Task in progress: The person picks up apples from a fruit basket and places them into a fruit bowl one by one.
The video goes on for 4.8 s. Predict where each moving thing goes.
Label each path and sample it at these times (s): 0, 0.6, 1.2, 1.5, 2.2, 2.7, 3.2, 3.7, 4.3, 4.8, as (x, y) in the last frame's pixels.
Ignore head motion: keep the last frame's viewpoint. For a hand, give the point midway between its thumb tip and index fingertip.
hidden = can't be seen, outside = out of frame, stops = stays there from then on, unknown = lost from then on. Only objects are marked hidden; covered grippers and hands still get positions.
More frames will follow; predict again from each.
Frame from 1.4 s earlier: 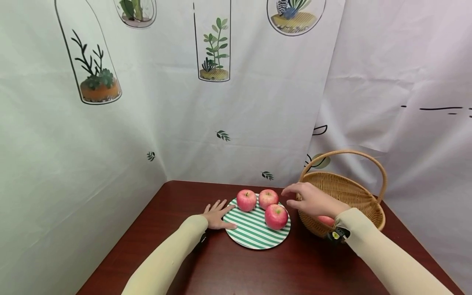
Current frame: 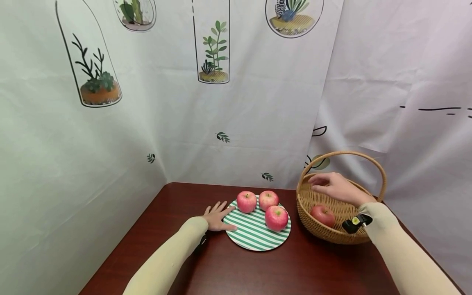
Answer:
right hand: (309, 187) (311, 185) (311, 192) (312, 199) (314, 215) (314, 215) (318, 213) (319, 214) (319, 215) (319, 210)

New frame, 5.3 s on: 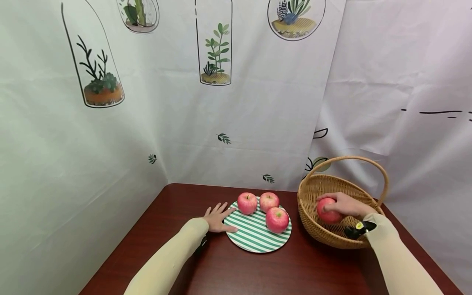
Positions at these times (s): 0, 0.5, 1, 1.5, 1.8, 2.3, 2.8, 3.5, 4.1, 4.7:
red apple: (330, 211) (328, 205) (329, 201) (328, 199) (325, 200) (313, 201) (296, 206) (273, 210) (261, 213) (255, 215)
right hand: (320, 207) (319, 203) (319, 199) (318, 198) (314, 200) (302, 202) (287, 208) (264, 215) (250, 217) (243, 220)

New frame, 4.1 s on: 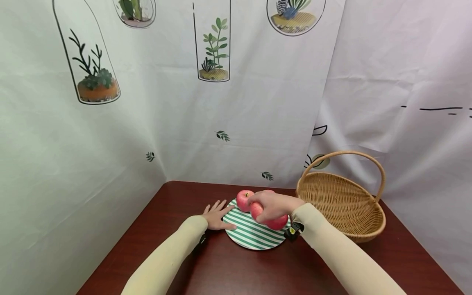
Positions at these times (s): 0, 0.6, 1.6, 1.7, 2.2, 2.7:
red apple: (260, 211) (254, 213) (248, 219) stops
right hand: (249, 215) (242, 218) (236, 225) stops

